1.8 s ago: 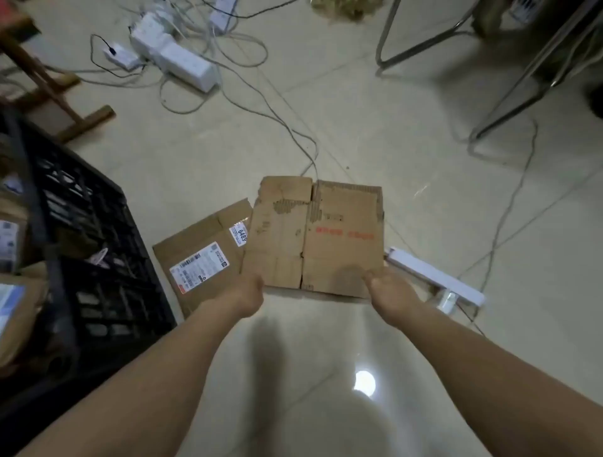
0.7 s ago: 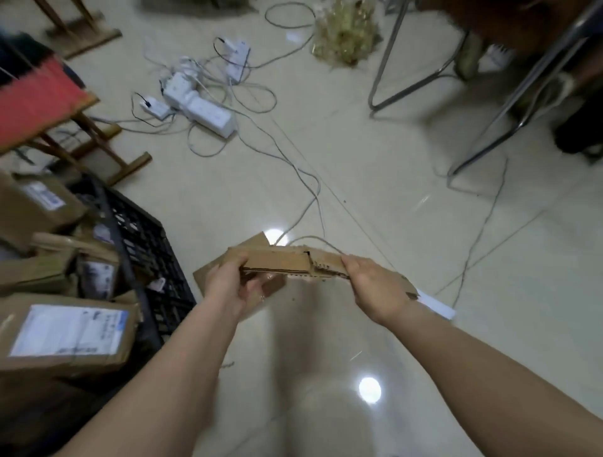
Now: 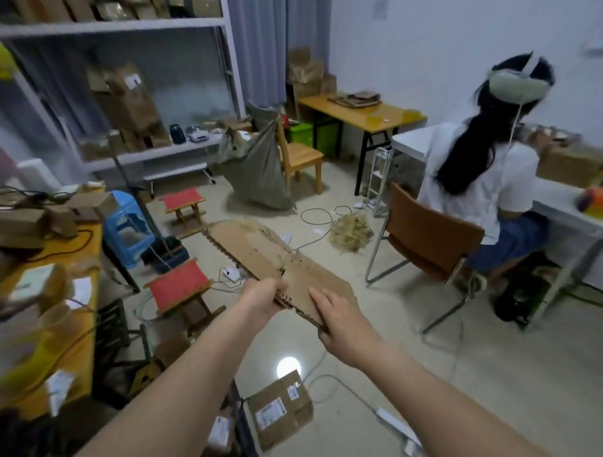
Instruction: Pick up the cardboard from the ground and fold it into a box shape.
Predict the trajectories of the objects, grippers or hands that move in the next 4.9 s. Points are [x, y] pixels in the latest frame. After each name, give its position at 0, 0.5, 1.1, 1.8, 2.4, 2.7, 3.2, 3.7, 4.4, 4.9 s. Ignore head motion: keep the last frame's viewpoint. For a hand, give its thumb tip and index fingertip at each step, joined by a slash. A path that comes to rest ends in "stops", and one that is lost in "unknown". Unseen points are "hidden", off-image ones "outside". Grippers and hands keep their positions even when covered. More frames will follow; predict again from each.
brown cardboard box with red print: [281, 269] [287, 240] [327, 191] [311, 142] [317, 110] [323, 96] [331, 85] [334, 81] [356, 78] [364, 77]
left hand: [284, 288]/[285, 282] [266, 259]/[277, 258] [315, 188]/[317, 165] [293, 131]/[297, 132] [307, 97]/[309, 103] [314, 96]/[317, 91] [324, 88]/[330, 83] [333, 79]/[334, 79] [357, 72]/[358, 77] [369, 73]/[369, 77]
right hand: [316, 327]/[310, 286] [331, 232]/[335, 175] [345, 191]/[341, 190] [330, 142]/[325, 144] [336, 122]/[330, 114] [331, 117]/[332, 109] [327, 75]/[337, 87] [334, 82]/[336, 85] [355, 73]/[358, 76] [362, 74]/[365, 72]

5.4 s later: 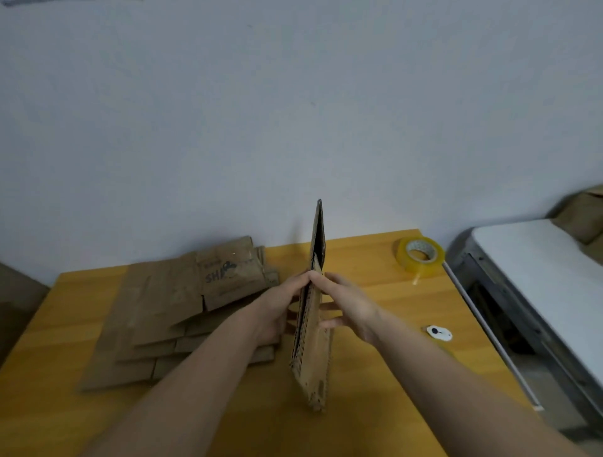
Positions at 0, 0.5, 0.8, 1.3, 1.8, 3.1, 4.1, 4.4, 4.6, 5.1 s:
brown cardboard box with red print: [313, 316] [326, 320] [332, 331] [325, 302] [332, 307] [333, 320] [328, 430] [329, 431] [335, 412] [333, 392]
left hand: [315, 270]/[323, 282] [333, 266]/[338, 290] [327, 278]/[325, 290] [271, 271]/[270, 260] [265, 314]/[273, 304] [295, 308]/[295, 296] [272, 377]/[273, 344] [292, 368]/[279, 333] [330, 389]/[319, 337] [338, 393]/[301, 327]
right hand: [308, 272]/[318, 274] [323, 299]/[320, 282] [335, 303]/[316, 294] [369, 313]/[366, 308] [386, 289]/[388, 273] [382, 297]/[372, 276] [376, 375]/[363, 374] [346, 391]/[360, 350] [356, 382]/[368, 339] [326, 361]/[342, 306]

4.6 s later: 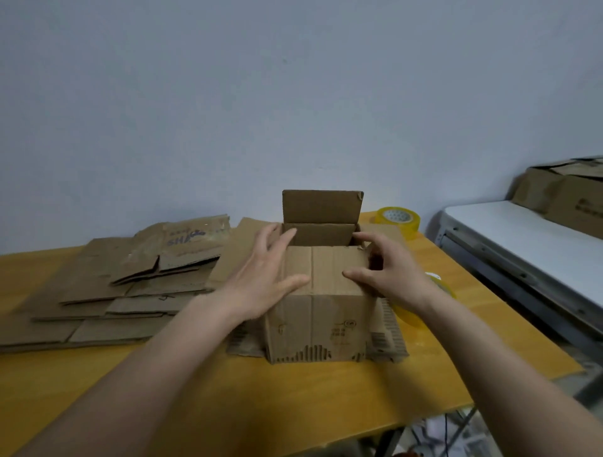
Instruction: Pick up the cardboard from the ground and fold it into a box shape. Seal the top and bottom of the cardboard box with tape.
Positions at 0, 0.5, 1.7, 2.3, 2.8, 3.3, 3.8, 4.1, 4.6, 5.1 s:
brown cardboard box with red print: [318, 290] [315, 284] [324, 313] [313, 320] [315, 316] [315, 310] stops
yellowish roll of packing tape: [429, 298] [429, 298] [429, 298] [429, 298] [426, 297] [394, 264] [323, 241] [322, 237] [313, 215] [301, 225]
left hand: [311, 274]/[297, 226] [321, 289]/[277, 227] [350, 340]/[319, 281] [366, 310]/[313, 247] [380, 299]/[340, 243] [357, 271]/[334, 234] [270, 218]/[291, 217] [287, 227]/[288, 224] [268, 227]/[271, 228] [237, 253]/[243, 248]
right hand: [341, 271]/[350, 227] [305, 256]/[320, 218] [331, 250]/[340, 250] [344, 253]/[344, 237] [417, 291]/[407, 275] [392, 289]/[402, 251] [342, 267]/[338, 248] [338, 262]/[334, 243] [318, 218]/[326, 205] [311, 209]/[313, 218]

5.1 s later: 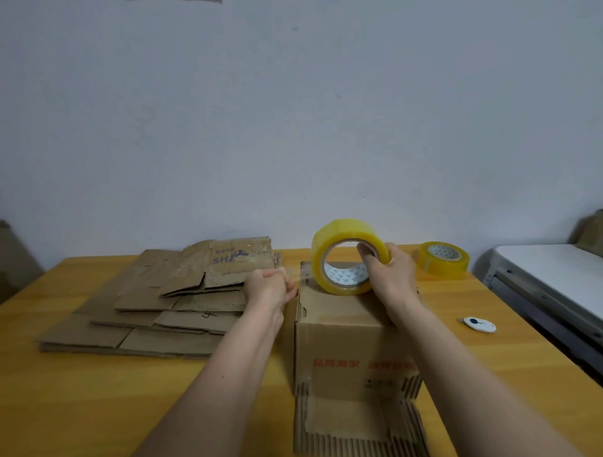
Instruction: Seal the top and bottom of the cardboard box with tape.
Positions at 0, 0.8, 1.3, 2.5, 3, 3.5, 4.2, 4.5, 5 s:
brown cardboard box with red print: [353, 339] [353, 339] [361, 335] [375, 331] [361, 326] [384, 290] [390, 287] [393, 278] [392, 278]
yellowish roll of packing tape: [349, 257] [352, 259] [359, 258] [462, 290] [453, 319] [406, 341] [399, 364] stops
small white oval cutter: [480, 324] [480, 324] [480, 324] [480, 324] [480, 324] [480, 324] [472, 323] [469, 323] [434, 286]
left hand: [283, 280]/[289, 276] [281, 299]/[280, 289] [351, 317]/[311, 259] [397, 308]/[336, 253] [455, 330]/[386, 268] [355, 294]/[398, 270] [408, 328]/[395, 267] [408, 323]/[393, 262] [407, 323]/[391, 244]
right hand: [362, 243]/[363, 252] [362, 254]/[365, 257] [372, 256]/[371, 251] [489, 284]/[483, 279] [452, 319]/[453, 303] [423, 323]/[411, 340] [467, 316]/[463, 320] [472, 326]/[470, 321] [426, 293]/[423, 277]

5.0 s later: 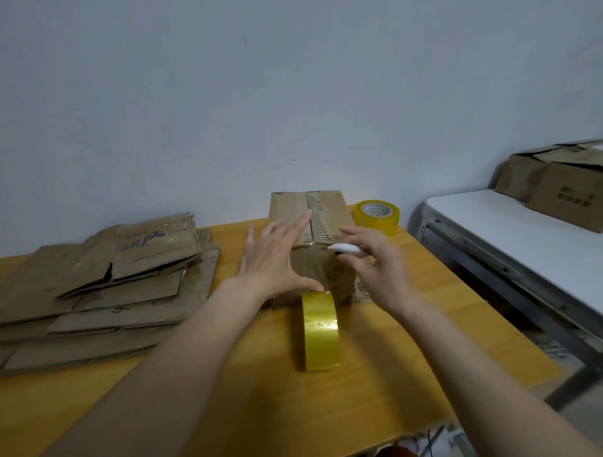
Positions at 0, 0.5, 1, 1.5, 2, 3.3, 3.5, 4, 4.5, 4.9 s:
brown cardboard box with red print: [311, 245] [307, 243] [307, 243] [307, 243] [305, 244] [258, 283] [255, 282] [255, 274] stops
yellowish roll of packing tape: [320, 330] [319, 327] [320, 327] [318, 327] [317, 324] [222, 406] [227, 392] [209, 405] [206, 403] [212, 404]
small white oval cutter: [347, 249] [329, 252] [329, 257] [376, 321] stops
left hand: [326, 289]/[307, 208] [312, 274]/[298, 265] [309, 272]/[300, 264] [310, 273]/[300, 266] [297, 278]/[297, 278] [238, 339]/[235, 341] [232, 332]/[228, 335] [206, 341]/[201, 343] [192, 340]/[164, 315] [205, 346]/[202, 320]
right hand: [341, 256]/[339, 241] [327, 258]/[323, 243] [333, 255]/[332, 249] [372, 322]/[374, 310] [305, 245]/[305, 216] [234, 287]/[244, 249] [266, 293]/[247, 252] [212, 344]/[219, 326] [212, 314]/[216, 334] [214, 316]/[219, 336]

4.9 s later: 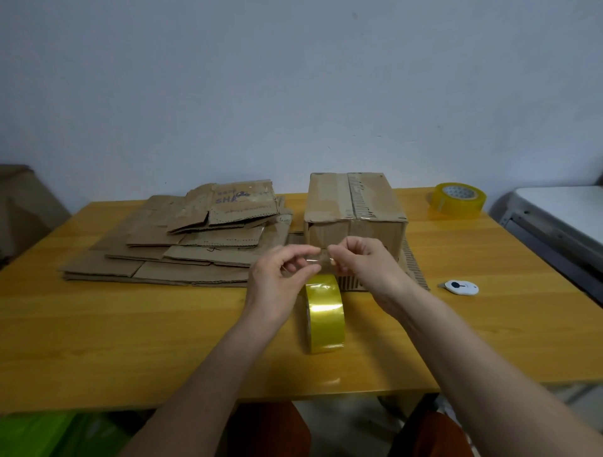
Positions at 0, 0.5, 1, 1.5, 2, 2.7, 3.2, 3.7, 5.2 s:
yellowish roll of packing tape: [324, 313] [282, 298] [252, 298] [270, 303] stops
left hand: [319, 269]/[319, 247] [273, 249]/[271, 252] [211, 320]/[211, 323] [236, 258]/[229, 216] [355, 235]/[347, 204] [367, 223]/[333, 183] [373, 228]/[340, 186] [369, 228]/[346, 184] [339, 251]/[318, 193]
right hand: [328, 247]/[333, 262] [295, 257]/[317, 248] [261, 306]/[251, 299] [321, 250]/[318, 243] [368, 220]/[370, 198] [362, 215]/[350, 207] [352, 205]/[346, 193] [342, 171]/[350, 184] [367, 249]/[369, 196]

